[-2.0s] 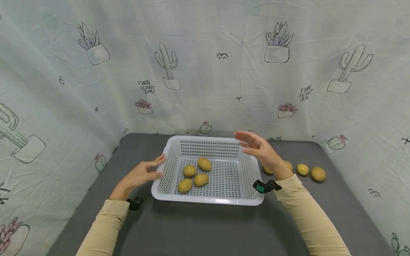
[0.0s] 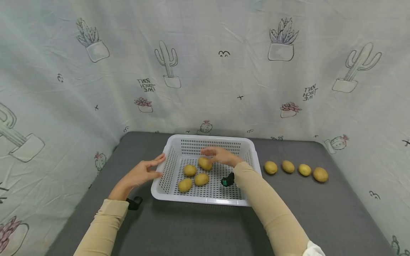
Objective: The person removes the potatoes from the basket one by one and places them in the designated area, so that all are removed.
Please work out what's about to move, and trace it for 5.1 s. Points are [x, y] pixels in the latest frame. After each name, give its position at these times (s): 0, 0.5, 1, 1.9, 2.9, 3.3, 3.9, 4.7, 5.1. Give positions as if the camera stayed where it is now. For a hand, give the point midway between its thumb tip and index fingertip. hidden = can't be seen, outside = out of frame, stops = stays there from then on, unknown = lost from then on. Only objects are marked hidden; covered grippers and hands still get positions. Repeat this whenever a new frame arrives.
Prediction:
yellow potato: [205, 164] [204, 163] [204, 164] [204, 150] [213, 143] [225, 143] [262, 147] [278, 174] [275, 182]
right hand: [201, 158] [200, 162] [200, 165] [199, 150] [208, 142] [221, 142] [261, 146] [277, 172] [274, 180]

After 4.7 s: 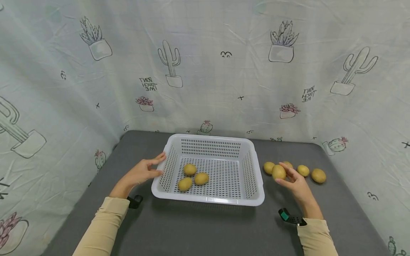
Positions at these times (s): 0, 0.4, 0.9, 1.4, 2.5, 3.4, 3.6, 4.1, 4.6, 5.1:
yellow potato: [279, 173] [276, 181] [271, 186] [274, 185] [278, 186] stops
right hand: [277, 172] [273, 180] [269, 184] [272, 185] [283, 177] [259, 153] [247, 149] [219, 142] [201, 144] [196, 164]

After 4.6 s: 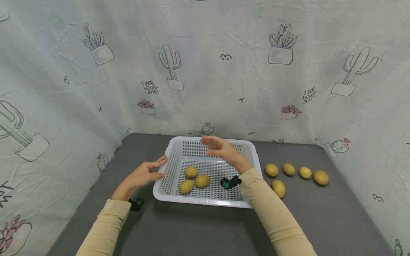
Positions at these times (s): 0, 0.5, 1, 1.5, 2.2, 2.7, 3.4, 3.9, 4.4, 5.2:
yellow potato: [202, 181] [202, 181] [202, 181] [202, 180] [202, 180] [202, 180] [206, 167] [209, 156] [216, 150] [255, 151]
right hand: [201, 146] [197, 166] [197, 180] [197, 181] [198, 182] [199, 183] [201, 169] [203, 158] [211, 151] [254, 152]

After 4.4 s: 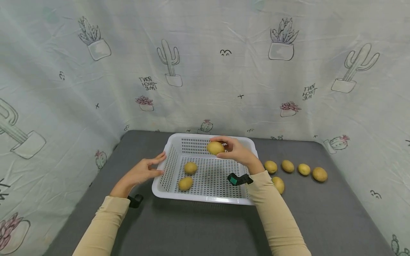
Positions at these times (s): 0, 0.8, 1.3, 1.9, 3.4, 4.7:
yellow potato: [216, 148] [255, 149] [285, 162] [294, 181] [293, 184] hidden
right hand: [211, 149] [253, 149] [284, 163] [293, 179] [295, 182] [254, 149]

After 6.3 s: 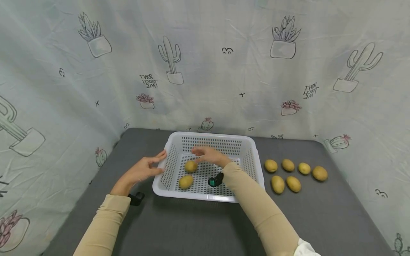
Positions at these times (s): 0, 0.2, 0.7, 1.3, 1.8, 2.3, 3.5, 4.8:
yellow potato: [191, 166] [191, 166] [191, 166] [193, 165] [194, 162] [194, 158] [198, 142] [275, 152]
right hand: [189, 158] [188, 162] [186, 167] [188, 167] [189, 162] [189, 159] [192, 142] [271, 152]

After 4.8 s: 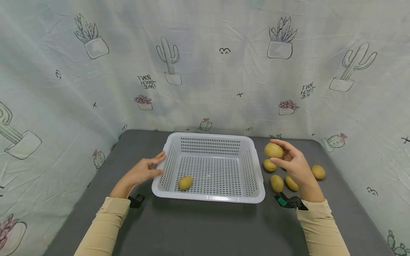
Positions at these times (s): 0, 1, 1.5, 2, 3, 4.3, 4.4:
yellow potato: [274, 151] [316, 177] [314, 184] [310, 183] stops
right hand: [270, 151] [313, 177] [312, 182] [309, 181] [318, 178] [256, 144] [250, 142]

